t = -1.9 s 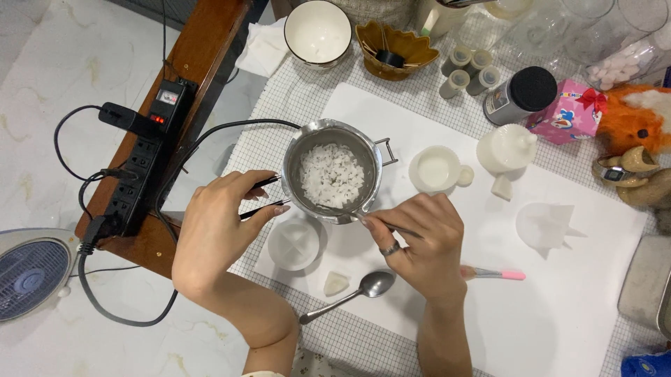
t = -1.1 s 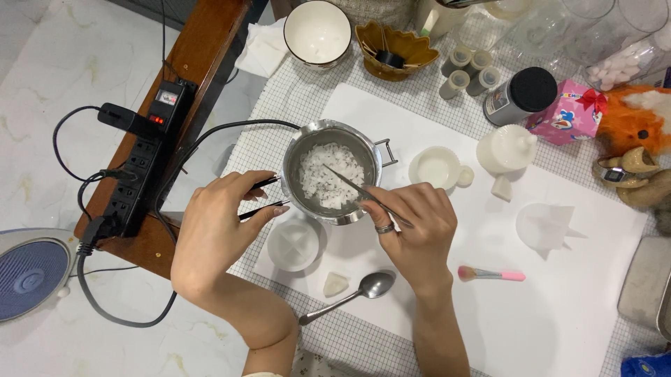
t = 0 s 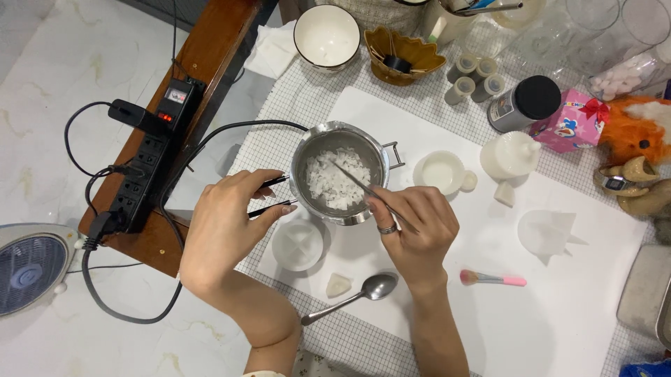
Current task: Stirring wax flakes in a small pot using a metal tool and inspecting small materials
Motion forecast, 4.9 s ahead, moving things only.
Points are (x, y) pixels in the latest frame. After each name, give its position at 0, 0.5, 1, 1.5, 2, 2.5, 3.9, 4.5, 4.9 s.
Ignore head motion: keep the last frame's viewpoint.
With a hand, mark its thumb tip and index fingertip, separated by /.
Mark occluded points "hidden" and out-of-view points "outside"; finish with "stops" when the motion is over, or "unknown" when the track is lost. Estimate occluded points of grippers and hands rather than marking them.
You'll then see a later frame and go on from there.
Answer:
right hand: (371, 194)/(374, 191) (374, 189)/(377, 187) (370, 192)/(375, 182) stops

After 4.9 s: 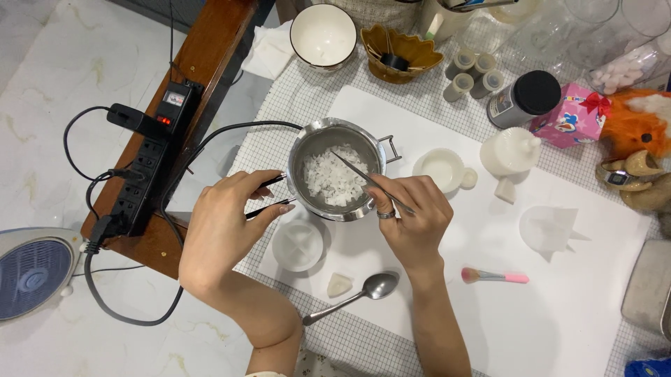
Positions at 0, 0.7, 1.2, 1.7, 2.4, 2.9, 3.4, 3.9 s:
thin metal stirring tool: (371, 182) (365, 182) (374, 183) (374, 180) (374, 180) (376, 183) (383, 186) (367, 209)
right hand: (371, 185)/(373, 177) (365, 186)/(366, 177) (382, 178)/(381, 184) (381, 175)/(380, 183) (382, 174)/(380, 182) (385, 178)/(384, 190) (391, 180)/(389, 187) (368, 197)/(373, 209)

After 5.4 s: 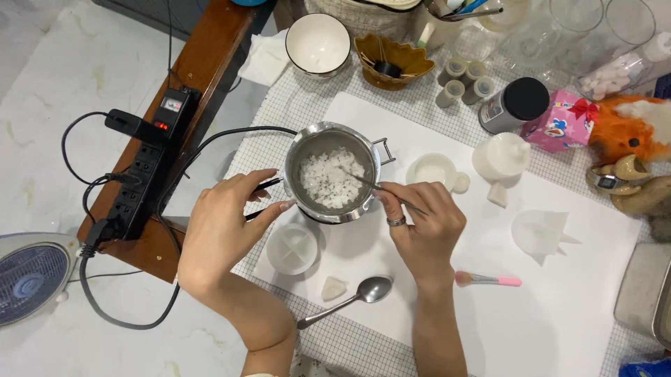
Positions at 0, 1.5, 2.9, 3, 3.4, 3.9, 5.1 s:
thin metal stirring tool: (382, 191) (380, 208) (372, 191) (375, 194) (378, 193) (352, 201) (360, 199)
right hand: (382, 189)/(383, 188) (384, 200)/(386, 208) (375, 195)/(365, 198) (385, 196)/(372, 200) (385, 192)/(370, 198) (361, 203)/(346, 206) (368, 203)/(352, 204)

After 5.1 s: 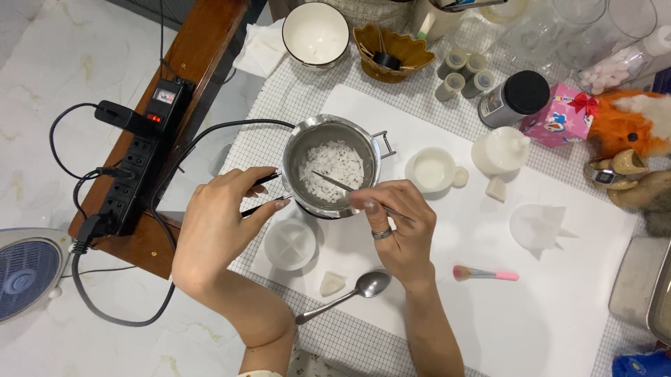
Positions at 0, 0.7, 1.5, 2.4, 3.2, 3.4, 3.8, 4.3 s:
right hand: (369, 198)/(352, 199) (372, 193)/(356, 195) (367, 186)/(354, 185) stops

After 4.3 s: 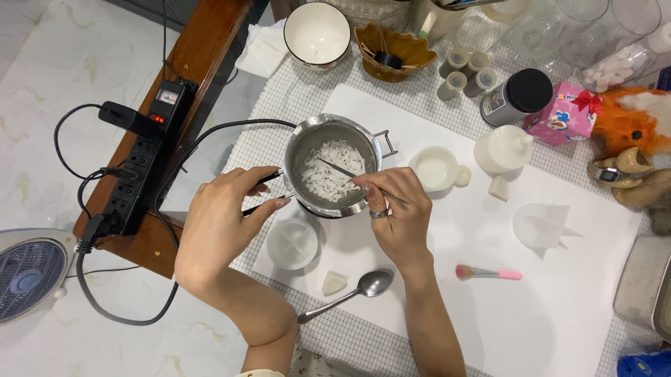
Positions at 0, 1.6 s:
thin metal stirring tool: (362, 180) (361, 202)
right hand: (370, 183)/(356, 186) (357, 205)/(352, 204)

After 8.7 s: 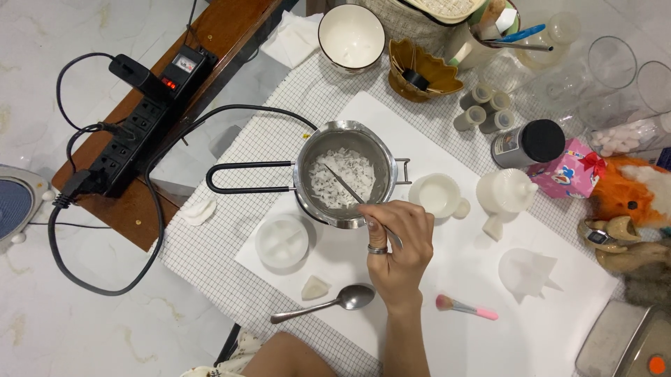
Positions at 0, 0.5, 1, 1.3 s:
thin metal stirring tool: (362, 202) (367, 208) (444, 217) (476, 258)
right hand: (373, 215)/(359, 212) (382, 226)/(366, 220) (492, 240)/(456, 229) (515, 292)/(473, 263)

